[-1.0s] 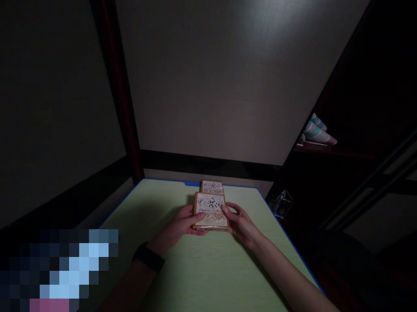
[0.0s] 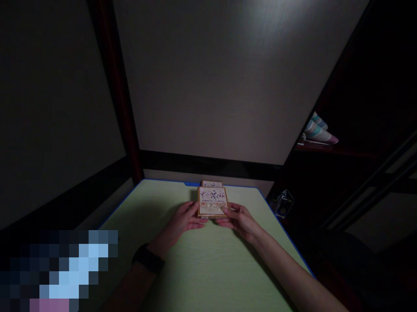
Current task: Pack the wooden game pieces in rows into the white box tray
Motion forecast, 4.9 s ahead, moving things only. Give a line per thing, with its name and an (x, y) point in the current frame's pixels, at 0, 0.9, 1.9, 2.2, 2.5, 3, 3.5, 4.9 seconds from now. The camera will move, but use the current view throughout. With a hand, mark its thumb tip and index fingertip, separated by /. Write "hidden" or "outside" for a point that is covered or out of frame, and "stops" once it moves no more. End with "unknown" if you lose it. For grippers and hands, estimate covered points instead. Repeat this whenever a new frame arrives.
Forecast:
printed chess box lid: (213, 202) (212, 186) (213, 194) stops
left hand: (202, 203)/(202, 205) (200, 204)/(199, 195) (202, 207)/(205, 197) (201, 207)/(207, 197) (201, 209)/(203, 197) (194, 216)/(192, 224) (196, 219)/(194, 225) (197, 205)/(198, 196)
right hand: (219, 208)/(219, 206) (218, 197)/(220, 185) (221, 205)/(218, 200) (221, 206)/(218, 200) (221, 209)/(221, 201) (231, 221)/(233, 231) (235, 215)/(237, 218) (225, 199)/(224, 196)

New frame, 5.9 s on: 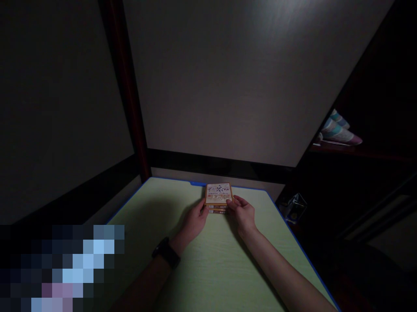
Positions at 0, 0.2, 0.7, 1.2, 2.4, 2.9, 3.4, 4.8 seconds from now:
printed chess box lid: (219, 194) (219, 194) (218, 193) (210, 196) (189, 185) (165, 199) (165, 198) (177, 207)
left hand: (209, 207)/(211, 198) (208, 206)/(212, 198) (207, 202)/(206, 197) (203, 197)/(201, 194) (174, 181)/(186, 184) unknown
right hand: (226, 199)/(232, 196) (227, 200)/(233, 196) (226, 201)/(233, 197) (219, 204)/(226, 197) (192, 200)/(188, 184) (167, 198)/(169, 191) (161, 204)/(165, 186) (177, 208)/(165, 188)

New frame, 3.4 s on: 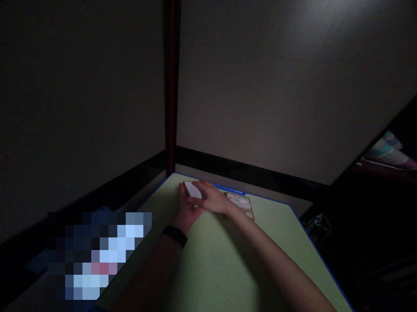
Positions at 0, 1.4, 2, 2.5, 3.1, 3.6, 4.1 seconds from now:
printed chess box lid: (190, 196) (200, 206) (201, 207) (202, 203) (199, 197) (195, 193) (190, 192)
white box tray: (194, 191) (200, 195) (201, 196) (201, 189) (210, 178) (256, 201) (272, 217)
bunch of round wooden game pieces: hidden hidden hidden (201, 201) (199, 194) (194, 190) (189, 188)
left hand: (184, 182)/(199, 181) (190, 181)/(205, 183) (188, 181)/(203, 182) (187, 181)/(202, 180) (186, 180)/(203, 178) (179, 179)/(198, 177) (173, 180)/(193, 178)
right hand: (187, 201)/(190, 184) (202, 207)/(190, 185) (205, 207)/(190, 182) (205, 201)/(190, 178) (216, 187)/(203, 165) (259, 209)/(247, 188) (235, 192)/(233, 179)

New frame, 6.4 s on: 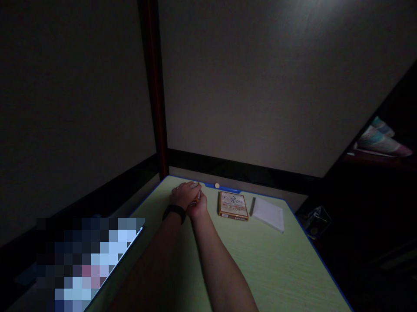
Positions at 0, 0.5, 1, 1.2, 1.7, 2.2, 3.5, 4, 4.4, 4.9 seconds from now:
printed chess box lid: (195, 196) (193, 191) (192, 188) (192, 187) (188, 183) (173, 183) (207, 242) (208, 239) (206, 235) (202, 231)
bunch of round wooden game pieces: hidden hidden hidden (192, 204) (185, 199) stops
single round wooden game piece: (217, 185) (217, 185) (217, 185) (217, 185) (217, 185) (217, 185) hidden (196, 184) hidden hidden
left hand: (199, 185)/(194, 185) (195, 180)/(191, 182) (195, 180)/(190, 181) (194, 179)/(189, 181) (188, 176)/(186, 180) (175, 171)/(177, 177) (222, 240)/(213, 227) (222, 239)/(212, 222) (219, 238)/(210, 221) (213, 231)/(206, 216)
right hand: (196, 185)/(189, 186) (198, 186)/(194, 187) (201, 186)/(193, 188) (204, 188)/(197, 189) (195, 203)/(195, 195) (176, 229)/(173, 211) unknown

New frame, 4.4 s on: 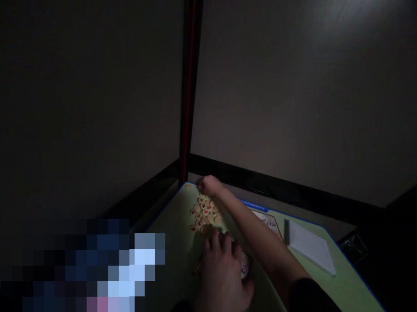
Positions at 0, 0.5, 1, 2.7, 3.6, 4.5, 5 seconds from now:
printed chess box lid: (235, 267) (235, 260) hidden hidden (358, 262) outside outside
printed chess box lid: (269, 224) (269, 224) (269, 224) (269, 224) (269, 224) (261, 231) (268, 227)
white box tray: (310, 246) (310, 246) (310, 246) (315, 236) (309, 221) hidden hidden
left hand: (253, 275)/(237, 246) (245, 264)/(233, 240) (266, 258)/(254, 225) (285, 263)/(273, 227) (264, 253)/(261, 235) (248, 231)/(246, 221) (249, 228)/(248, 215)
right hand: (206, 188)/(203, 190) (190, 193)/(187, 194) (262, 245)/(259, 236) (330, 216)/(331, 233) (334, 242)/(331, 238) (271, 245)/(265, 227) (284, 246)/(276, 224)

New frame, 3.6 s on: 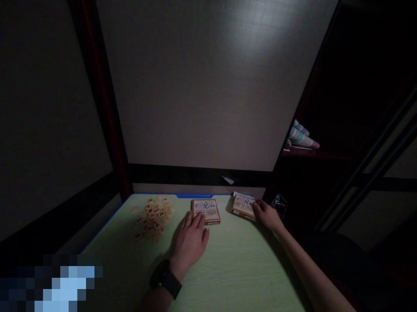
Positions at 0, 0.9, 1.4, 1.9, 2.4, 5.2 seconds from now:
printed chess box lid: (206, 211) (202, 214) (203, 207) (220, 207) (246, 217) (244, 216)
left hand: (206, 230)/(205, 217) (193, 218)/(193, 211) (191, 214)/(192, 205) (205, 219)/(207, 203) (204, 226)/(202, 213) unknown
right hand: (253, 203)/(254, 201) (211, 221)/(209, 210) (214, 217)/(213, 203) (233, 206)/(232, 200) (254, 205)/(251, 204) (206, 207)/(208, 206)

